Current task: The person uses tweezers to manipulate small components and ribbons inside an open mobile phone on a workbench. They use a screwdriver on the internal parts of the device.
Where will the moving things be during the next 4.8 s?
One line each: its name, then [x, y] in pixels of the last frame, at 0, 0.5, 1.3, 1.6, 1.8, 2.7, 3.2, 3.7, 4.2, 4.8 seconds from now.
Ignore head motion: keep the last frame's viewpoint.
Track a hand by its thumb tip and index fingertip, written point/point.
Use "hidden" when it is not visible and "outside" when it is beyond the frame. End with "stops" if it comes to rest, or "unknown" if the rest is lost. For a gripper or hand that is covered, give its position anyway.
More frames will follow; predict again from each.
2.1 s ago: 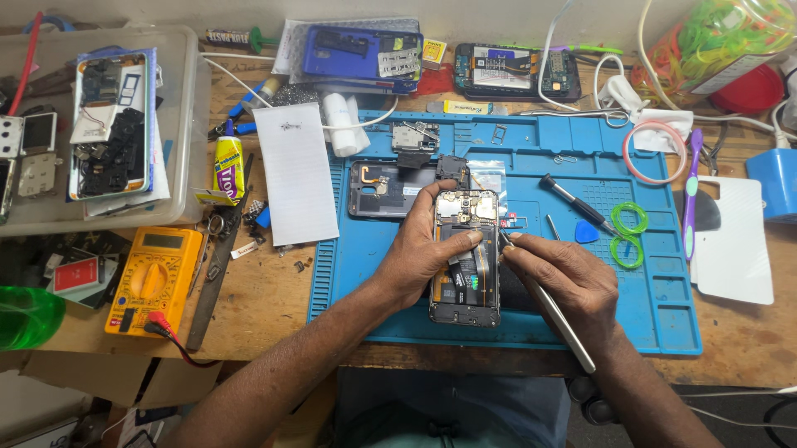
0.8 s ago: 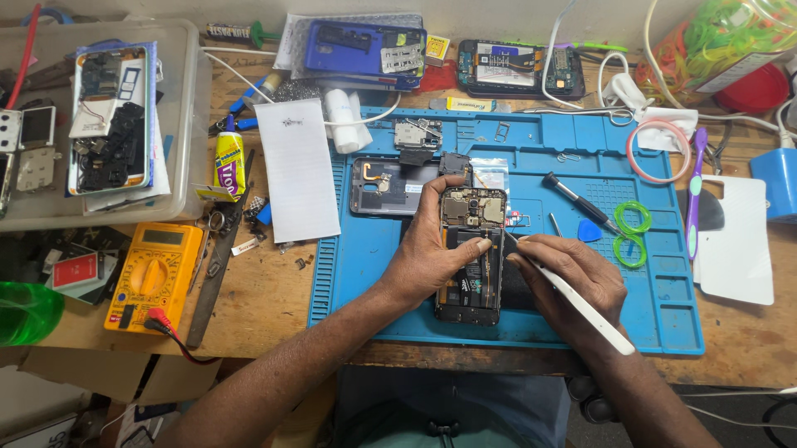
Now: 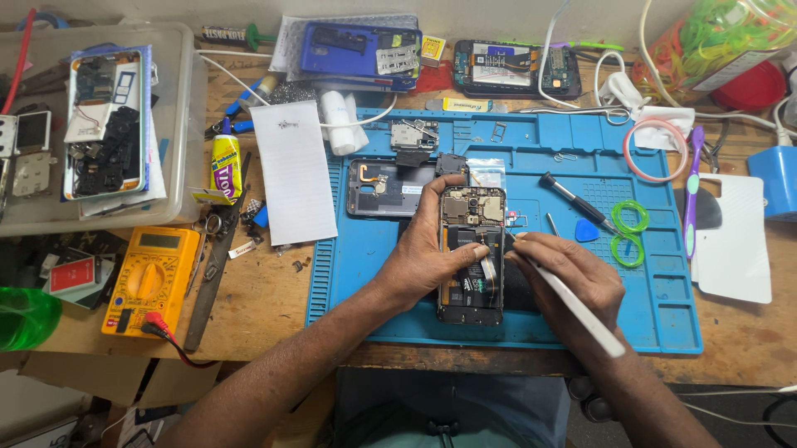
open smartphone chassis: [472, 255] [473, 256] [475, 258] [475, 256] [475, 261] [475, 266] stops
metal scalpel: [567, 296] [554, 311] [572, 308] [615, 289] [652, 243] [616, 205] [620, 189] [611, 170] [611, 172] [603, 167]
phone motherboard: [473, 207] [472, 204] [475, 206] [476, 207] [478, 212] [481, 216] [482, 220] stops
left hand: [484, 251]/[460, 182] [481, 246]/[459, 181] [482, 251]/[459, 182] [487, 253]/[462, 180] [485, 258]/[464, 185] [486, 259]/[466, 189] [486, 263]/[471, 190] [486, 265]/[474, 194] stops
right hand: [513, 256]/[520, 244] [511, 264]/[511, 251] [519, 262]/[521, 251] [537, 254]/[546, 241] [562, 226]/[568, 212] [537, 206]/[538, 195] [546, 203]/[545, 194] [545, 197]/[544, 188] [546, 197]/[546, 188] [550, 188]/[546, 185]

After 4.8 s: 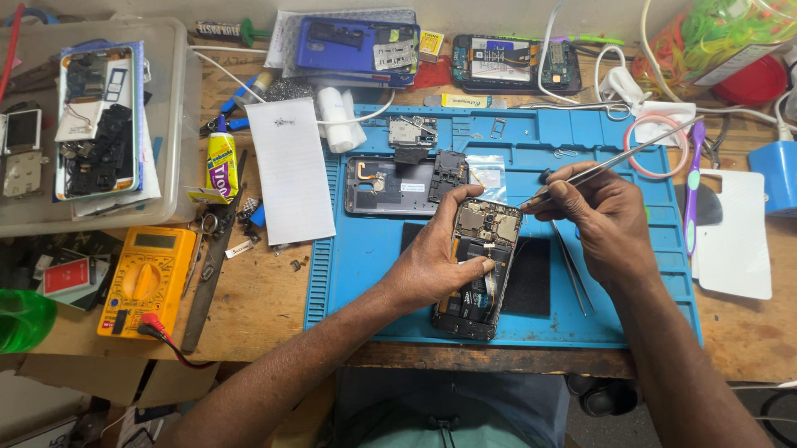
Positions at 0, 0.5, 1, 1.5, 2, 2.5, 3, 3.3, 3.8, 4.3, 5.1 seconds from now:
open smartphone chassis: [477, 269] [478, 268] [480, 267] [480, 269] [479, 269] [466, 269] [463, 279] stops
metal scalpel: [608, 163] [613, 169] [626, 186] [629, 181] [622, 178] [581, 175] [573, 183] [572, 185] [581, 190] stops
phone motherboard: [488, 221] [490, 223] [492, 220] [489, 221] [488, 219] [467, 219] [460, 223] [460, 223] [463, 224] stops
left hand: [489, 265]/[479, 191] [487, 265]/[478, 191] [480, 251]/[477, 187] [481, 249]/[477, 189] [461, 246]/[472, 195] [444, 254]/[448, 195] [424, 239]/[427, 193] [434, 236]/[438, 201] [442, 221]/[444, 205] [446, 216]/[443, 209] [451, 216]/[446, 210]
right hand: [554, 185]/[550, 181] [555, 193]/[552, 187] [553, 197]/[558, 187] [558, 198]/[557, 183] [553, 196]/[556, 182] [526, 191]/[523, 186] [521, 198]/[519, 193] [521, 198]/[519, 194] [524, 205]/[525, 196] [528, 202]/[528, 196] [558, 194]/[543, 187]

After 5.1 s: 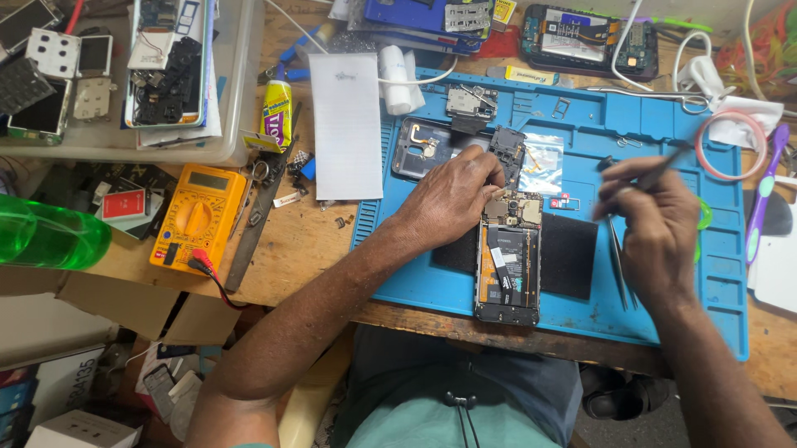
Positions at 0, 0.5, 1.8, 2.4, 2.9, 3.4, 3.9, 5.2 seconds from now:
metal scalpel: [648, 178] [559, 204] [548, 227] [550, 237] [620, 197] [634, 172] [630, 201] [638, 216]
phone motherboard: [513, 209] [514, 213] [511, 208] [510, 213] [510, 178] [494, 124] [448, 155] [453, 166]
left hand: [499, 194]/[495, 188] [500, 188]/[493, 185] [489, 191]/[489, 189] [492, 197]/[487, 194] [489, 168]/[485, 166] [477, 107]/[475, 99] [432, 138]/[437, 129] [488, 291]/[498, 255]
right hand: [621, 183]/[605, 175] [548, 234]/[539, 197] [548, 236]/[536, 191] [545, 247]/[538, 191] [589, 172]/[594, 154] [633, 189]/[642, 177] [632, 224]/[644, 209] [489, 336]/[522, 267]

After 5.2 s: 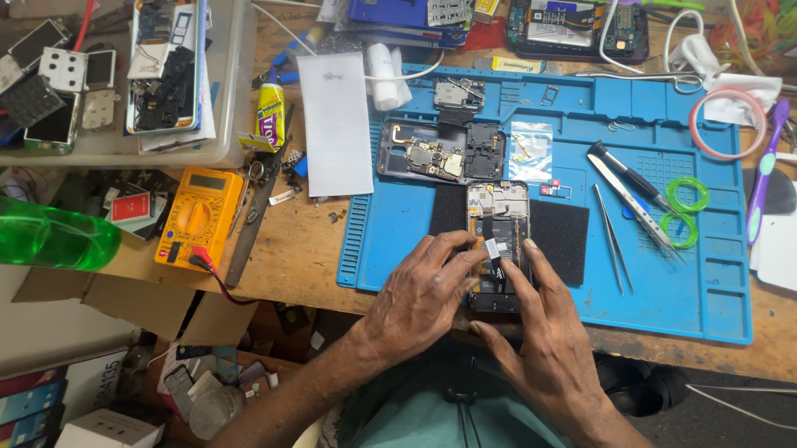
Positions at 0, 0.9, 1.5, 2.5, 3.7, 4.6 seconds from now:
open smartphone chassis: [497, 246] [504, 235] [474, 232] stops
metal scalpel: [633, 203] [633, 203] [633, 203] [633, 203] [636, 201] [598, 260]
metal tweezers: [613, 236] [613, 236] [613, 236] [705, 227] [629, 217] [629, 217]
left hand: [477, 285]/[485, 249] [469, 290]/[496, 208] [470, 267]/[491, 199] [468, 273]/[484, 233] stops
right hand: [481, 331]/[510, 260] [553, 281]/[548, 256] [606, 263]/[619, 231] [695, 248]/[672, 242] [653, 242]/[651, 210] [557, 256]/[556, 235]

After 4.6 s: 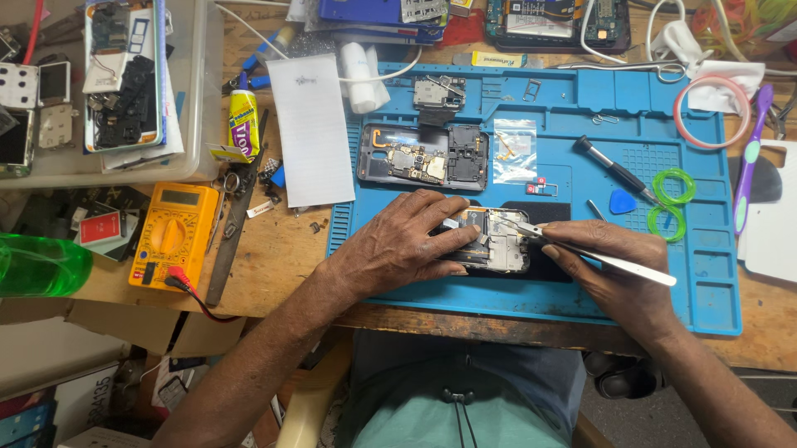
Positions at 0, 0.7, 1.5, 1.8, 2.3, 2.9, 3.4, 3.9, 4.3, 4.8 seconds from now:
metal scalpel: [594, 255] [600, 244] [585, 264] [583, 267] [581, 270] [586, 258] [574, 275] [580, 273] [568, 282] [584, 263]
right hand: [551, 253]/[549, 231] [559, 249]/[553, 229] [547, 261]/[540, 239] [550, 266]/[532, 247] [549, 270]/[533, 247] [549, 260]/[536, 239] [543, 272]/[528, 249] [543, 267]/[531, 242] [538, 271]/[525, 246] [548, 264]/[537, 241]

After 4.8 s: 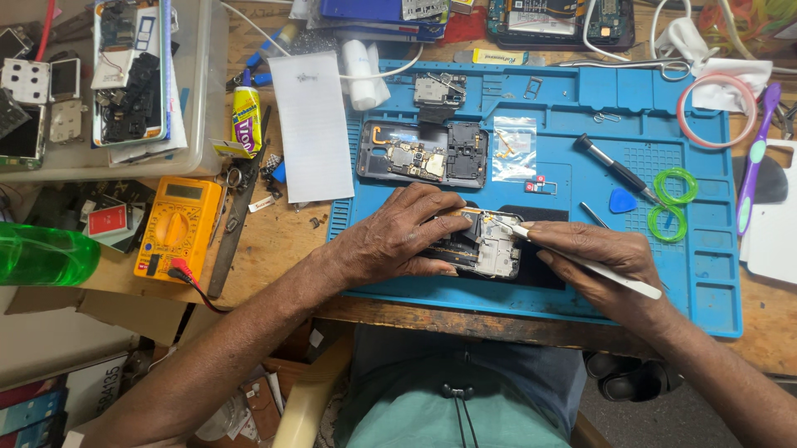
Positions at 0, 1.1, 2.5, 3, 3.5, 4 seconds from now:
open smartphone chassis: [460, 239] [462, 246] [465, 249] stops
metal scalpel: [582, 260] [595, 250] [601, 217] [611, 230] [608, 243] [605, 239]
left hand: [449, 277]/[468, 220] [448, 285]/[468, 229] [445, 290]/[469, 239] stops
right hand: [544, 261]/[534, 237] [557, 257]/[546, 235] [566, 227]/[547, 217] [565, 236]/[552, 223] [558, 245]/[546, 231] [555, 248]/[546, 235]

